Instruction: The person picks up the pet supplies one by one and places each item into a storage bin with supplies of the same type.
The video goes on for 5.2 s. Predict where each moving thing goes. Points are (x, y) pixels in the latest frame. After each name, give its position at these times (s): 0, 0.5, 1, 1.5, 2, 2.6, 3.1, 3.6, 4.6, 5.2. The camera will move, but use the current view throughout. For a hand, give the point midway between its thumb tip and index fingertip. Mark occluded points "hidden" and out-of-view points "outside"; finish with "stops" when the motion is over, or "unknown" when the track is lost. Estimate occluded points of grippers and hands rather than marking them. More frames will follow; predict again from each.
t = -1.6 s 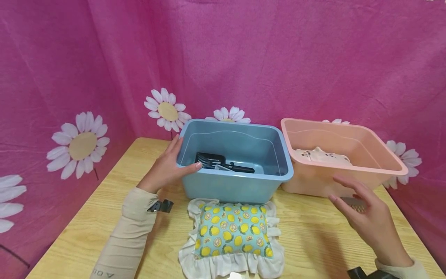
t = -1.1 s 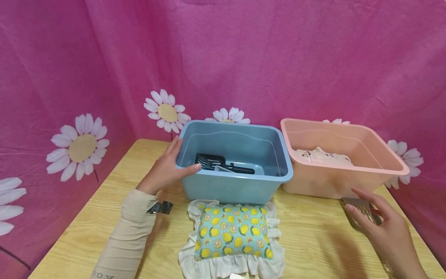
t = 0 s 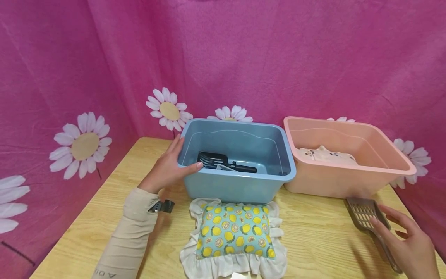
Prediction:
right hand: (372, 208) (380, 216) (380, 226) (379, 230) (377, 232) (377, 235) (380, 234) (387, 236) (386, 233) (386, 228)

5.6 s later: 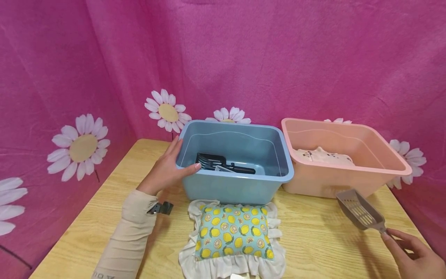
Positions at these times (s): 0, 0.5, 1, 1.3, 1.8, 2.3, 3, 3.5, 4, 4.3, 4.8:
brown slotted litter scoop: (364, 215) (363, 211) (361, 207) (359, 205) (358, 201) (354, 196) (343, 186) (335, 177) (325, 170) (317, 166) (304, 161)
right hand: (384, 225) (382, 221) (381, 219) (381, 217) (381, 214) (378, 210) (368, 200) (358, 190) (348, 183) (339, 180) (325, 174)

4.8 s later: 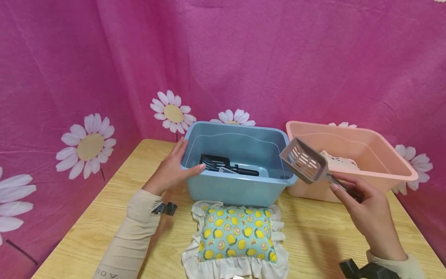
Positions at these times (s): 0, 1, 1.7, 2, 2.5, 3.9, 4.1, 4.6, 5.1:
brown slotted litter scoop: (309, 164) (284, 155) (275, 149) (272, 148) (258, 146) (226, 151) (225, 151) stops
right hand: (330, 178) (306, 168) (298, 161) (294, 158) (281, 154) (251, 151) stops

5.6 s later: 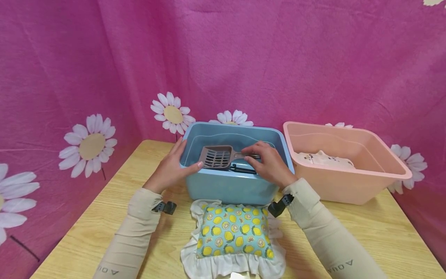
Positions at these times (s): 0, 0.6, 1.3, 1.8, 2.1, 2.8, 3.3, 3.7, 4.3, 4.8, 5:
brown slotted litter scoop: (222, 157) (214, 166) stops
right hand: (245, 155) (243, 153) (244, 155) (244, 156) (242, 156) (240, 154) (239, 158) (238, 173) (235, 189) (231, 198) (231, 201)

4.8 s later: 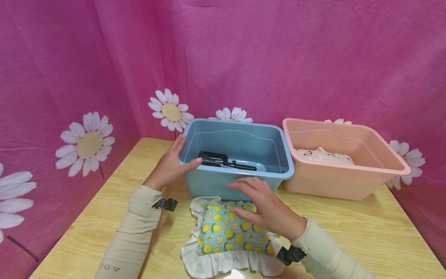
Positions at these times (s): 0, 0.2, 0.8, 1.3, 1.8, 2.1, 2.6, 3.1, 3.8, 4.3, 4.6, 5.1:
right hand: (231, 196) (231, 198) (228, 213) unknown

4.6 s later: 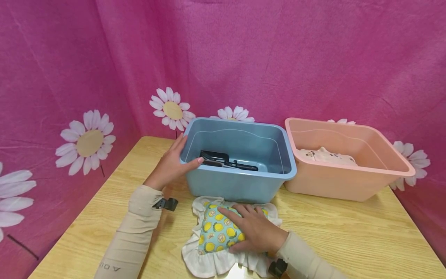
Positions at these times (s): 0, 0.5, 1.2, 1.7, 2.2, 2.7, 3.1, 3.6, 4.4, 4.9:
lemon-print pillow with white ruffle: (236, 229) (237, 230) (241, 229) (244, 228) (252, 225) (264, 223) (281, 222) (297, 220) (325, 220) (345, 215)
right hand: (227, 224) (228, 223) (233, 219) (235, 218) (243, 215) (256, 212) (272, 211) (286, 209) (313, 209) (325, 205)

